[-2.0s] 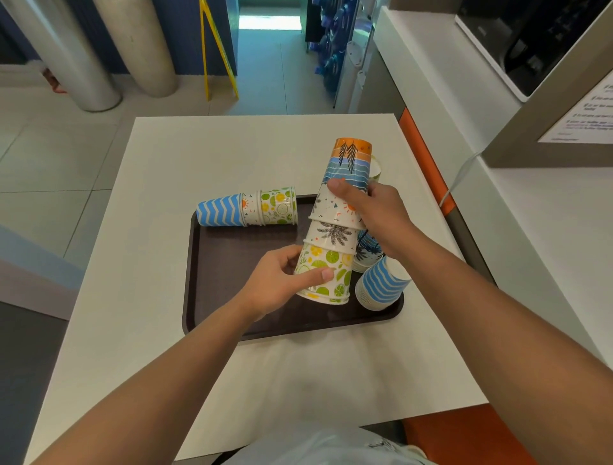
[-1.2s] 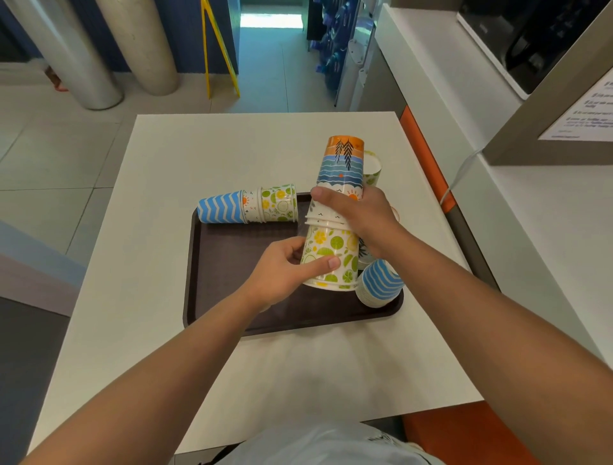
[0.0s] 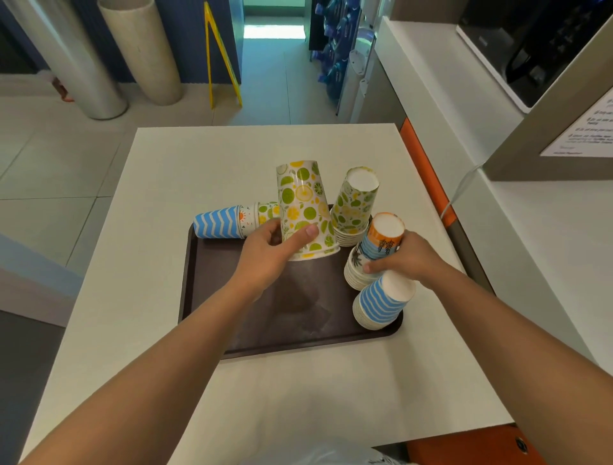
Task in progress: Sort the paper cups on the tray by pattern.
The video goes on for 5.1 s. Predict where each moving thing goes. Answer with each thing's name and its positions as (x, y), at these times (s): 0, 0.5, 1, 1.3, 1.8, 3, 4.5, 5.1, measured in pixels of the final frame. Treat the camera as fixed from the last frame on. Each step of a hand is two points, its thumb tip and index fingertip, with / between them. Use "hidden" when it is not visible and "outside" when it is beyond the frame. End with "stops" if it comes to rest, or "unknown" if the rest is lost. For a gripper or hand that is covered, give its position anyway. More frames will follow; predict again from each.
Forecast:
small bunch of beach-pattern cups: (377, 245) (379, 244) (382, 235) (383, 234) (376, 239) hidden hidden hidden
small bunch of citrus-pattern cups: (305, 209) (364, 161) (352, 159) (363, 177) (365, 188) hidden hidden hidden
small bunch of blue wave cups: (218, 222) (218, 222) (218, 222) (218, 222) (218, 222) (224, 222) (291, 242) (299, 235)
small bunch of beach-pattern cups: (248, 220) (248, 220) (248, 220) (248, 220) (248, 220) (254, 219) (288, 279) (291, 268)
small bunch of citrus-pattern cups: (268, 213) (268, 213) (268, 213) (268, 213) (268, 213) (277, 217) (282, 291) (289, 290)
left hand: (314, 230)/(306, 222) (376, 192)/(349, 162) (370, 177)/(342, 168) (375, 202)/(350, 173) (369, 219)/(351, 181) (221, 228)/(195, 199) (290, 258)/(277, 221) (292, 285)/(269, 235)
right hand: (360, 270)/(371, 242) (368, 258)/(371, 233) (372, 247)/(374, 227) (374, 249)/(377, 223) (371, 256)/(374, 229) (272, 238)/(268, 191) (273, 296)/(306, 251) (285, 246)/(299, 216)

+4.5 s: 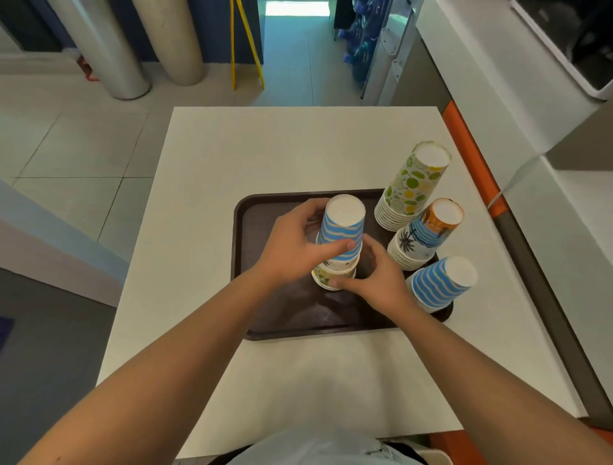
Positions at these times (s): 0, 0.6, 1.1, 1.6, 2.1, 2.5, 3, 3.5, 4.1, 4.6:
small bunch of blue wave cups: (342, 228) (355, 222) (368, 200) (472, 198) (450, 274) hidden hidden hidden hidden hidden
small bunch of beach-pattern cups: (337, 266) (340, 255) (342, 249) (351, 231) (367, 241) (382, 234) (380, 234) (402, 209) (487, 173) (443, 220)
small bunch of citrus-pattern cups: (329, 278) (336, 277) (340, 276) (343, 274) (358, 284) (364, 285) (357, 284) (361, 271) (360, 248) (361, 235)
left hand: (351, 244)/(336, 206) (348, 272)/(320, 220) (357, 265)/(340, 230) (366, 262)/(350, 230) (382, 273)/(365, 237) (390, 268)/(376, 236) (376, 298)/(356, 263) (376, 289)/(358, 262) (375, 282)/(352, 252) (380, 270)/(357, 240)
right hand: (327, 282)/(355, 238) (345, 232)/(358, 201) (361, 206)/(374, 176) (456, 206)/(480, 176) (431, 284)/(460, 256) (369, 243)/(393, 202) (366, 221)/(372, 214) (388, 194)/(394, 190) (467, 158)/(487, 146) (418, 208)/(454, 171)

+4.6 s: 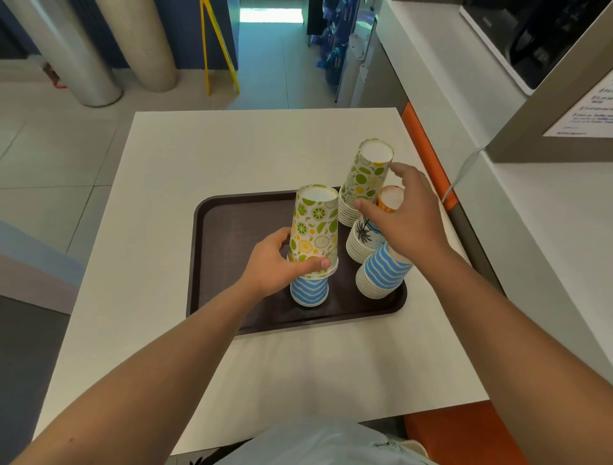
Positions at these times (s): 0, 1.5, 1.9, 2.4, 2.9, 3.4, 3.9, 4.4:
small bunch of citrus-pattern cups: (314, 230) (390, 120) (368, 168) (375, 160) hidden hidden hidden hidden
blue wave paper cup: (309, 290) (311, 203) (319, 198) (355, 198) (421, 246) (404, 260) hidden hidden
stack of beach-pattern cups: (370, 231) (370, 231) (370, 231) (370, 231) (370, 231) (370, 231) (370, 231) (386, 225)
left hand: (327, 261)/(308, 235) (325, 213)/(309, 194) (334, 209)/(317, 189) (369, 214)/(352, 186) (427, 273)/(414, 232) (402, 283)/(390, 246) (366, 234)/(360, 201) (402, 236)/(391, 199)
right hand: (356, 200)/(390, 164) (371, 111)/(411, 93) (354, 174)/(377, 140) (355, 172)/(386, 131) (396, 245)/(410, 210) (380, 259)/(400, 230) (375, 263)/(415, 233) (375, 267)/(411, 249)

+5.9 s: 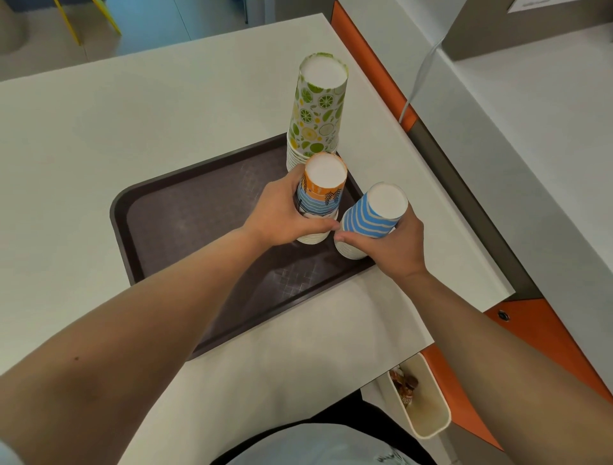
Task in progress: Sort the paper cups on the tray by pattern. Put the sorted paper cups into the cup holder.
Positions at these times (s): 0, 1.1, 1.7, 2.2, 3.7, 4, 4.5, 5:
stack of blue wave cups: (371, 221) (366, 209) (378, 216) (512, 201) outside outside outside outside
stack of beach-pattern cups: (319, 197) (299, 185) (299, 208) (432, 180) outside outside outside outside
left hand: (339, 223)/(320, 168) (330, 193)/(308, 171) (329, 209)/(313, 199) (465, 181)/(432, 175) outside outside outside outside
right hand: (340, 231)/(373, 192) (341, 192)/(365, 185) (356, 194)/(375, 195) (503, 166)/(515, 173) outside outside outside outside

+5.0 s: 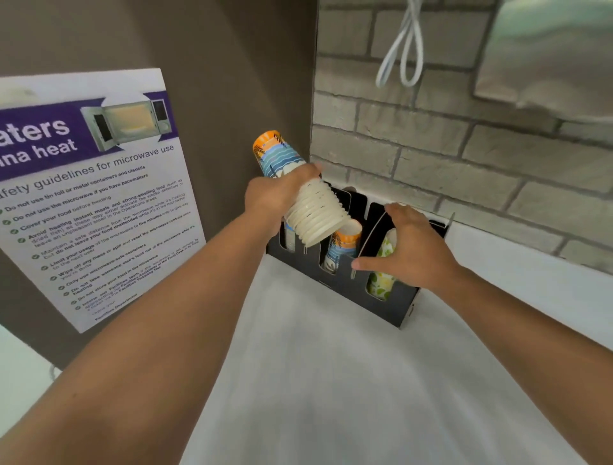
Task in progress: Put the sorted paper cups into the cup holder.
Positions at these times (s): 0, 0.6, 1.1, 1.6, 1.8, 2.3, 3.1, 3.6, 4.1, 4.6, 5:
stack of beach-pattern cups: (300, 189) (340, 206) (342, 223) stops
left hand: (321, 167)/(299, 179) (372, 212)/(341, 191) (367, 222)/(331, 191) (202, 298)/(171, 269) outside outside outside outside outside outside outside
right hand: (352, 266)/(385, 204) (354, 259)/(387, 198) (355, 261)/(387, 201) (227, 308)/(264, 230) outside/(84, 358) outside outside outside outside outside outside

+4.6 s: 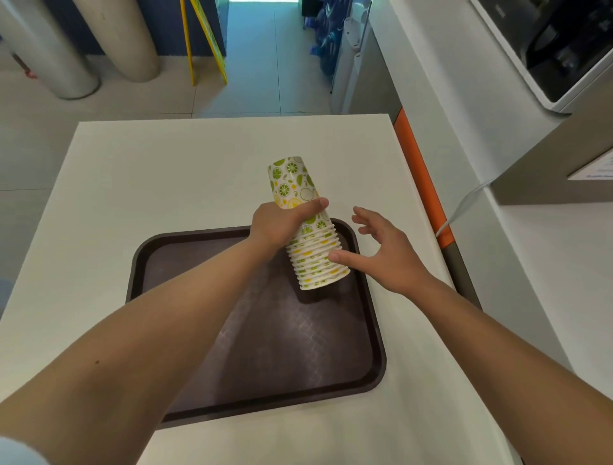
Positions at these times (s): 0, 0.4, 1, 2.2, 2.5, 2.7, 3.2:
stack of citrus-pattern cups: (306, 223) (367, 217) outside outside outside outside outside
left hand: (329, 201)/(311, 208) (403, 187)/(374, 196) outside outside outside outside outside
right hand: (332, 253)/(353, 204) (439, 270)/(463, 213) outside outside outside outside outside

